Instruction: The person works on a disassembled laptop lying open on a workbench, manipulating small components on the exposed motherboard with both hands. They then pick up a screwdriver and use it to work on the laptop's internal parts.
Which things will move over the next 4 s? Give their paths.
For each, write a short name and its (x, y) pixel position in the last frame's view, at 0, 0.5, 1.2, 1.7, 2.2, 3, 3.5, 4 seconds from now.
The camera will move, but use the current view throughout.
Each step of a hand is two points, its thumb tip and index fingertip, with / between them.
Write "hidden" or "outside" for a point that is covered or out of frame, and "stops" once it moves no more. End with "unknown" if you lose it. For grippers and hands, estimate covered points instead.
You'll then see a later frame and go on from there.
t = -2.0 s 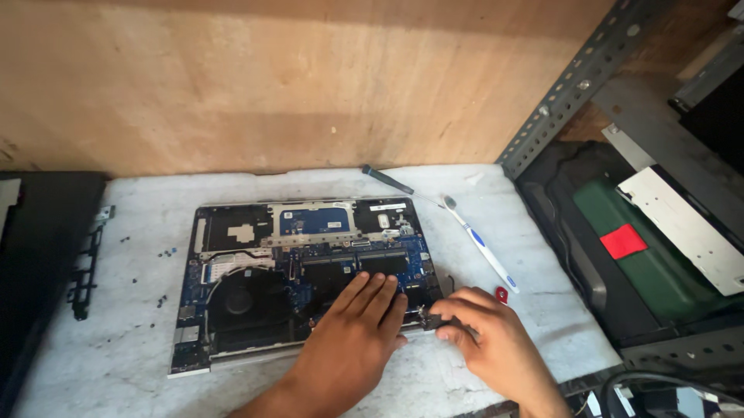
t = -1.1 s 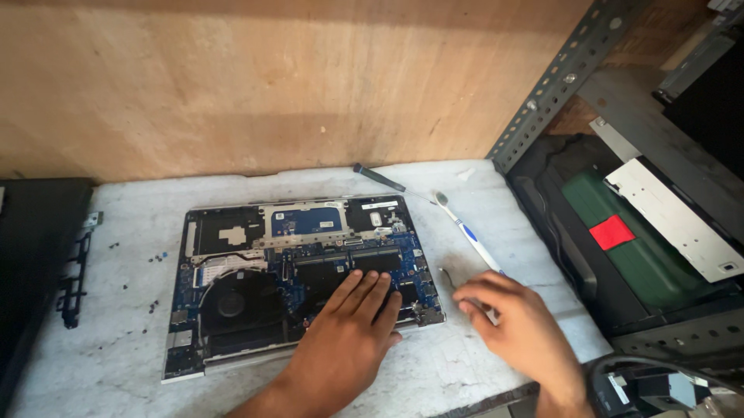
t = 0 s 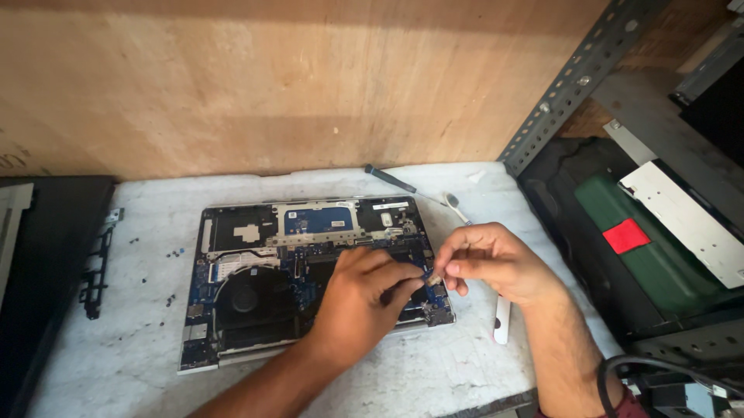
small power jack with short cable: (432, 280) (429, 284) (428, 288) (438, 285) (443, 288) (442, 290) (437, 295) (430, 306)
left hand: (419, 288)/(418, 276) (418, 293)/(418, 283) (412, 289)/(408, 280) (384, 268)/(398, 252) (391, 282)/(403, 271) (398, 296)/(414, 287) (406, 301)/(417, 288) (403, 313)/(418, 302)
right hand: (455, 267)/(446, 265) (447, 290)/(434, 279) (440, 300)/(424, 281) (447, 297)/(436, 284) (450, 300)/(439, 289) (458, 287)/(443, 285) (447, 300)/(439, 292) (449, 313)/(442, 308)

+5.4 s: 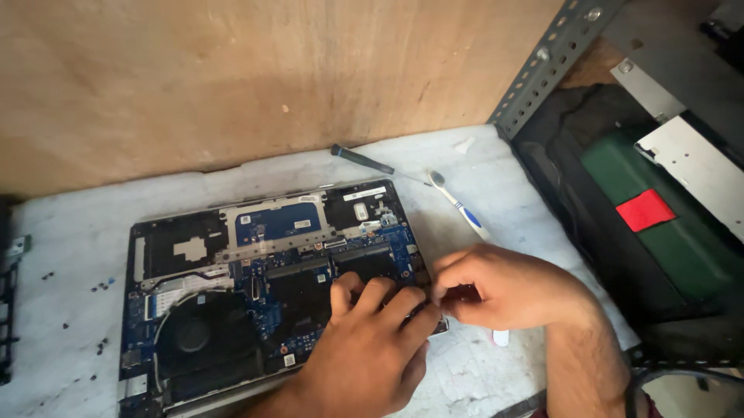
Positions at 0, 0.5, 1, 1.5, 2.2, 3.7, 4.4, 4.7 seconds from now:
small power jack with short cable: (439, 307) (443, 306) (429, 312) hidden hidden (416, 318) stops
left hand: (422, 353)/(436, 316) (421, 348)/(444, 305) (400, 339)/(428, 308) (410, 346)/(421, 326) (430, 343)/(428, 330) (407, 326)/(406, 318) (395, 308)/(410, 302) (409, 313)/(413, 310)
right hand: (456, 311)/(445, 312) (457, 312)/(449, 311) (455, 320)/(442, 320) (458, 325)/(442, 323) (463, 315)/(457, 301) (447, 337)/(443, 320) stops

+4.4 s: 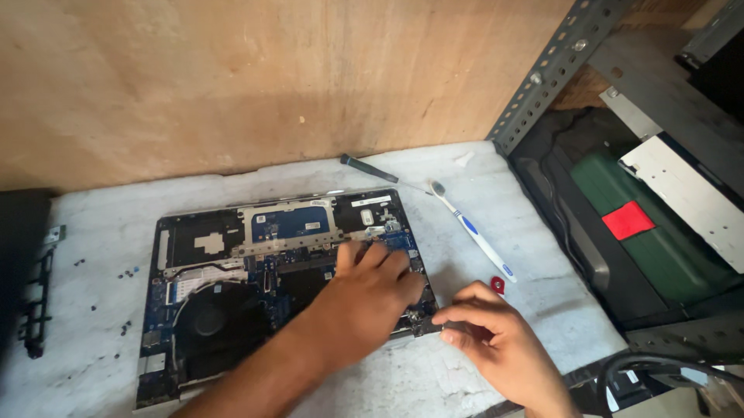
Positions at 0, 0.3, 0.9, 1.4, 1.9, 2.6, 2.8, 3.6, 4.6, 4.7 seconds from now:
left hand: (396, 304)/(410, 299) (409, 310)/(413, 307) (414, 313)/(408, 312) (412, 317)/(415, 314) (413, 316)/(416, 315) (411, 317)/(411, 317) (409, 315)/(415, 313) (426, 342)/(424, 328) (407, 326)/(407, 323) (403, 316)/(405, 320)

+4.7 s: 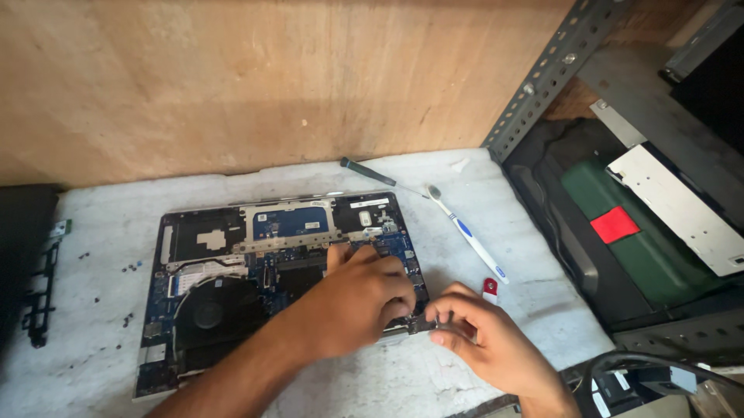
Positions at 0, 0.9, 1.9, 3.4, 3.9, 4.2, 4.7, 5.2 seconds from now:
left hand: (398, 314)/(400, 317) (399, 287)/(401, 285) (413, 320)/(405, 316) (420, 312)/(423, 295) (397, 324)/(395, 320) (381, 317)/(391, 317) (395, 336)/(395, 332) (389, 327)/(403, 315)
right hand: (433, 338)/(431, 324) (433, 333)/(434, 319) (454, 336)/(431, 318) (450, 337)/(425, 318) (450, 328)/(430, 304) (449, 334)/(427, 309) (446, 340)/(423, 311) (427, 340)/(416, 304)

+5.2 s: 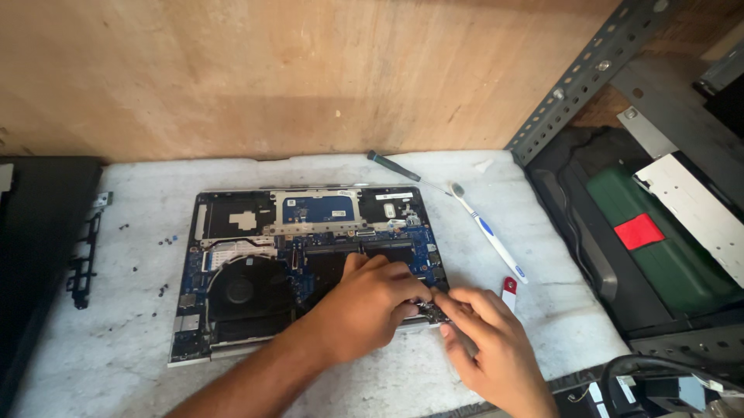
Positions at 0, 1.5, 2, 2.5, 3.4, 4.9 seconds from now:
metal laptop hinge bracket: (435, 313) (438, 315) (448, 321) (442, 321) (436, 313) (442, 317)
left hand: (411, 315)/(425, 305) (408, 310)/(427, 308) (412, 319)/(429, 316) (402, 317)/(438, 307) (410, 300)/(422, 295) (386, 317)/(427, 313)
right hand: (446, 332)/(437, 296) (440, 327)/(448, 306) (448, 337)/(458, 306) (469, 324)/(460, 317) (447, 333)/(440, 306) (449, 332)/(454, 315)

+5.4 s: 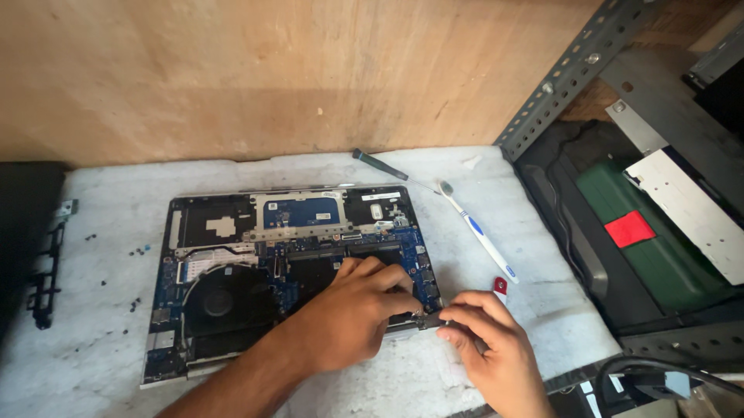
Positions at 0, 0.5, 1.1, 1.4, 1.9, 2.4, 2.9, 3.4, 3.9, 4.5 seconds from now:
left hand: (376, 323)/(418, 318) (376, 325)/(420, 318) (429, 311)/(418, 311) (430, 319)/(417, 316) (429, 316)/(416, 313) (428, 315)/(407, 301) (426, 314)/(415, 313) (421, 318)/(417, 319) (429, 313)/(428, 309) (427, 310)/(419, 289)
right hand: (441, 333)/(446, 317) (449, 333)/(445, 319) (440, 315)/(443, 317) (439, 319)/(441, 317) (440, 316)/(448, 318) (439, 314)/(448, 319) (457, 318)/(444, 314) (469, 328)/(453, 317) (468, 334)/(452, 325) (464, 337)/(444, 319)

